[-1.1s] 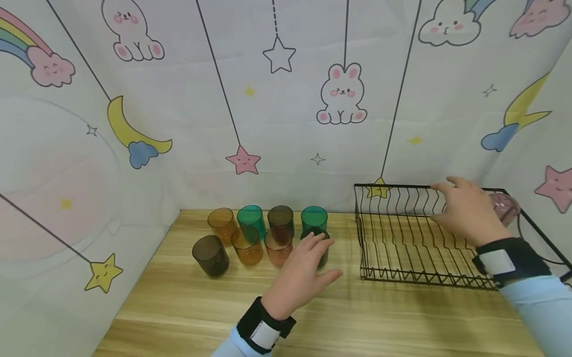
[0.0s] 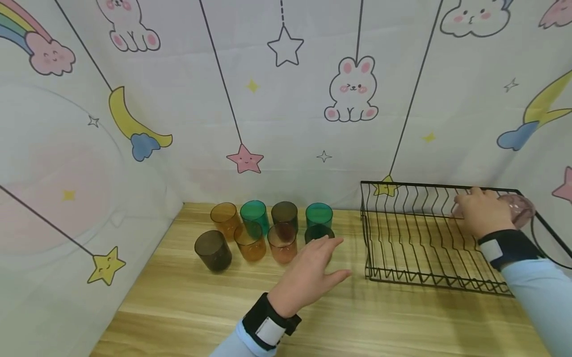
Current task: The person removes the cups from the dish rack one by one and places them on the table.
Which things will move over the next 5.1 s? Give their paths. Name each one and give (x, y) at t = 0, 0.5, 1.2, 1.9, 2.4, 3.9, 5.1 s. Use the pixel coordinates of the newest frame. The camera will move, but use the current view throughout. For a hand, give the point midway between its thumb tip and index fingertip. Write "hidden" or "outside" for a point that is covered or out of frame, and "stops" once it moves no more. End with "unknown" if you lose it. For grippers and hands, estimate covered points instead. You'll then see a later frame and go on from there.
pink translucent cup: (468, 207) (468, 209) (407, 212) (371, 208) (365, 219) (280, 211) (180, 219)
left hand: (341, 253) (339, 253) (336, 250) (318, 226) (322, 217) (272, 200) (173, 209)
right hand: (447, 212) (452, 210) (403, 211) (367, 215) (358, 226) (362, 229) (391, 229)

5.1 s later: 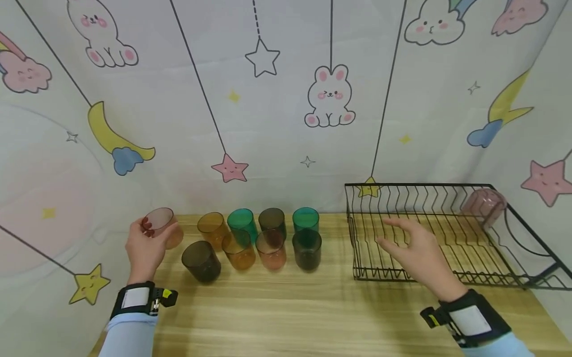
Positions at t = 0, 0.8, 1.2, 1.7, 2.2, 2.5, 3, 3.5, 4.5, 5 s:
pink translucent cup: (164, 228) (182, 232) (183, 232) (175, 235) stops
pink translucent cup: (484, 207) (484, 207) (484, 207) (484, 207) (484, 207) (484, 207) (484, 207) (481, 207) (476, 207) (440, 206)
left hand: (158, 219) (175, 225) (174, 225) (164, 211) (211, 207) (257, 228) (297, 257) (300, 263) (301, 267) (297, 264)
right hand: (374, 227) (377, 230) (375, 230) (378, 225) (396, 213) (411, 207) (431, 199) (456, 194) (465, 201) (432, 202)

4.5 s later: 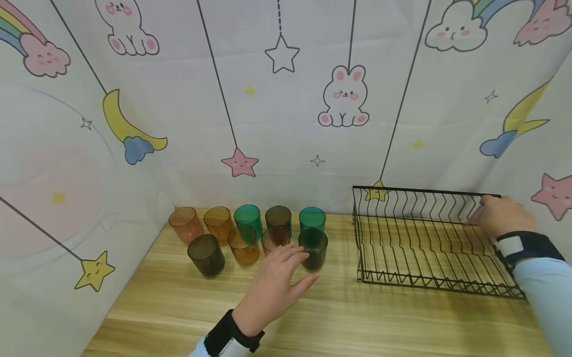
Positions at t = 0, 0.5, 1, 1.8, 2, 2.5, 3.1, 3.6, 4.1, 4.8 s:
pink translucent cup: (486, 216) (451, 213) (406, 204) (368, 221) (364, 220) (353, 220) (353, 222) (350, 224) (343, 225) (229, 207)
left hand: (308, 265) (305, 261) (303, 256) (303, 239) (305, 235) (308, 219) (326, 209) (342, 215) (335, 215) (225, 200)
right hand: (475, 209) (442, 209) (401, 204) (364, 224) (361, 226) (352, 227) (349, 233) (347, 234) (344, 232) (364, 226)

